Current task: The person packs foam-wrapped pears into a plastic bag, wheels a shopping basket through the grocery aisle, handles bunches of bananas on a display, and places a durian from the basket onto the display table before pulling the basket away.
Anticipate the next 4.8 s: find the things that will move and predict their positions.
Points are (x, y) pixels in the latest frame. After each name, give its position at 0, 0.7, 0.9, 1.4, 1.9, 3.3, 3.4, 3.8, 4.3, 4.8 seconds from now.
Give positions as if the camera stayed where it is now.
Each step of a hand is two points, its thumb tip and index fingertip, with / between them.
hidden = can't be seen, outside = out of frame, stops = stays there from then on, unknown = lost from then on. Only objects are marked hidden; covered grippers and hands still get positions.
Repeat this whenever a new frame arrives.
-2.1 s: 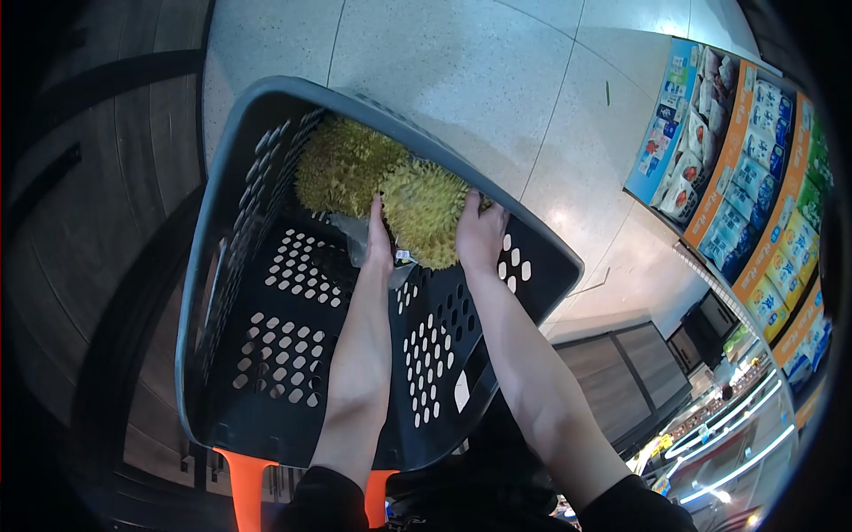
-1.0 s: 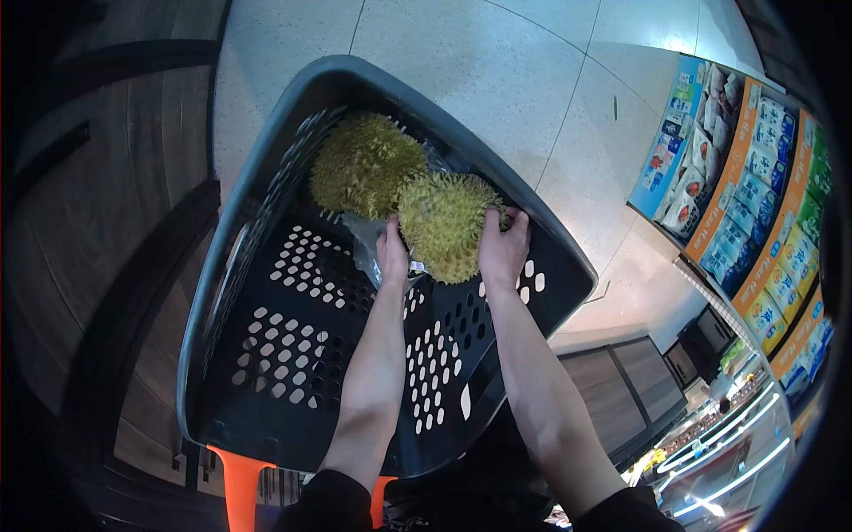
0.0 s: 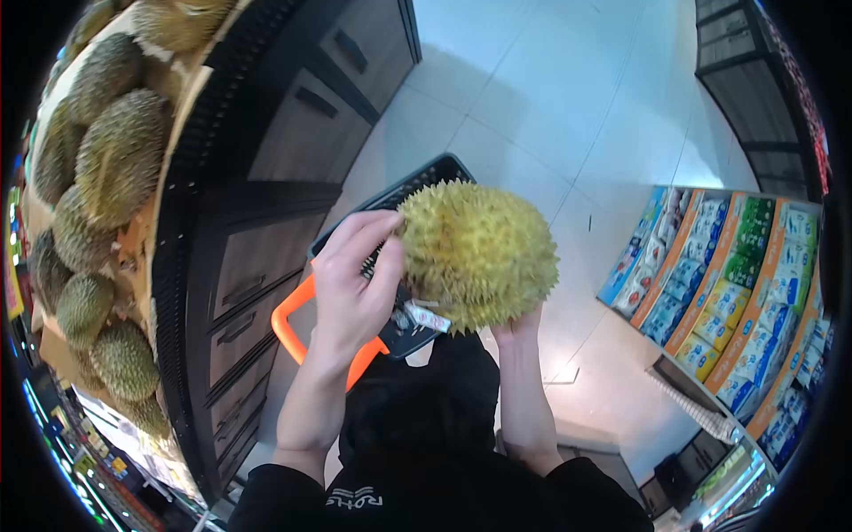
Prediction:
yellow-green durian with white tag: (475, 255) (273, 408) (225, 413) (149, 386) (120, 303) (122, 295) stops
left hand: (395, 242)/(397, 218) (231, 442)/(216, 427) (206, 434)/(195, 423) (147, 413)/(139, 404) (113, 335)/(110, 326) (118, 323)/(119, 313) (118, 321)/(118, 312) (124, 333)/(125, 327) (133, 333)/(127, 322) (143, 331)/(142, 320)
right hand: (537, 265)/(512, 244) (343, 377)/(326, 353) (257, 393)/(252, 375) (147, 368)/(145, 357) (110, 283)/(115, 271) (120, 271)/(125, 267) (120, 266)/(125, 262) (118, 273)/(129, 252) (126, 305)/(126, 258) (126, 300)/(124, 261)

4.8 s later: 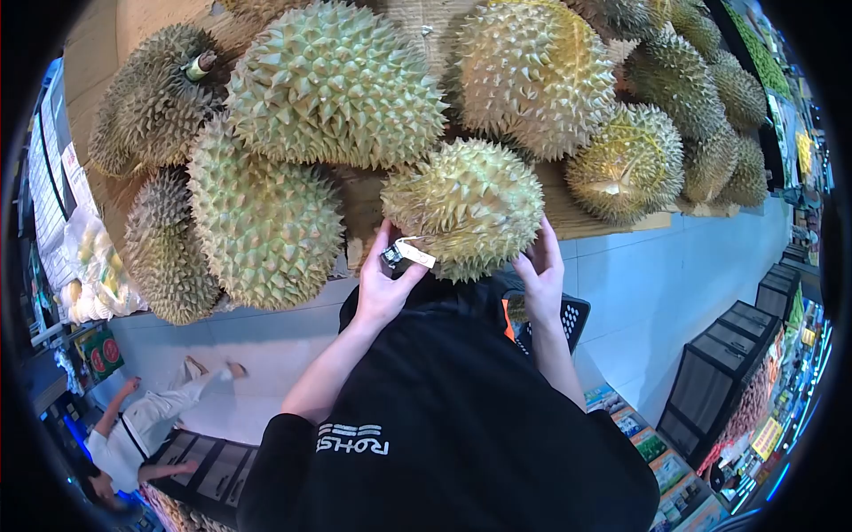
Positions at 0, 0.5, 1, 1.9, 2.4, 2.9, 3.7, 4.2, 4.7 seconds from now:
black shopping basket with orange handle: (546, 326) (546, 326) (546, 326) (546, 326) (546, 326) (546, 326) (515, 329) (501, 327) (501, 326)
left hand: (423, 264)/(386, 220) (422, 258)/(389, 220) (418, 256)/(388, 217) (409, 278)/(403, 263) (405, 331)/(400, 302) (319, 324)/(320, 322) (348, 323)/(346, 312) (464, 392)/(464, 385) (476, 394)/(459, 384)
right hand: (510, 255)/(536, 210) (507, 256)/(536, 210) (505, 255)/(535, 211) (506, 260)/(529, 226) (494, 287)/(523, 260) (504, 339)/(531, 335) (467, 363)/(481, 357) (445, 408)/(451, 405) (447, 412)/(451, 407)

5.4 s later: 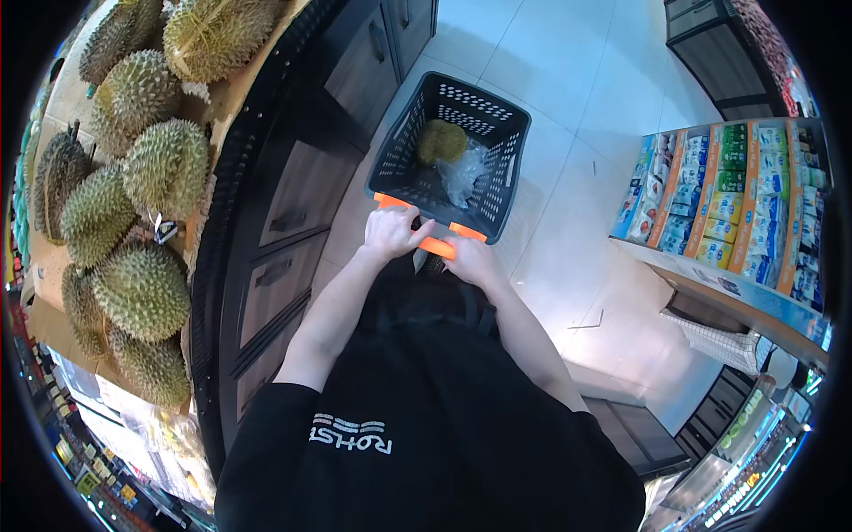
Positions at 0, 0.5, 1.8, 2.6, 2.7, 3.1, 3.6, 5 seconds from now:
black shopping basket with orange handle: (450, 157) (465, 129) (493, 82) (506, 50) (506, 47) (509, 35) (508, 23) outside
left hand: (430, 223)/(415, 217) (447, 174)/(425, 178) (491, 79)/(474, 82) (522, 38)/(508, 41) (525, 33)/(511, 37) (536, 17)/(520, 25) (542, 0)/(527, 10) outside
right hand: (446, 255)/(443, 246) (438, 199)/(447, 190) (492, 105)/(496, 103) (529, 58)/(532, 55) (531, 54)/(533, 52) (540, 38)/(541, 36) (546, 17)/(546, 14) outside

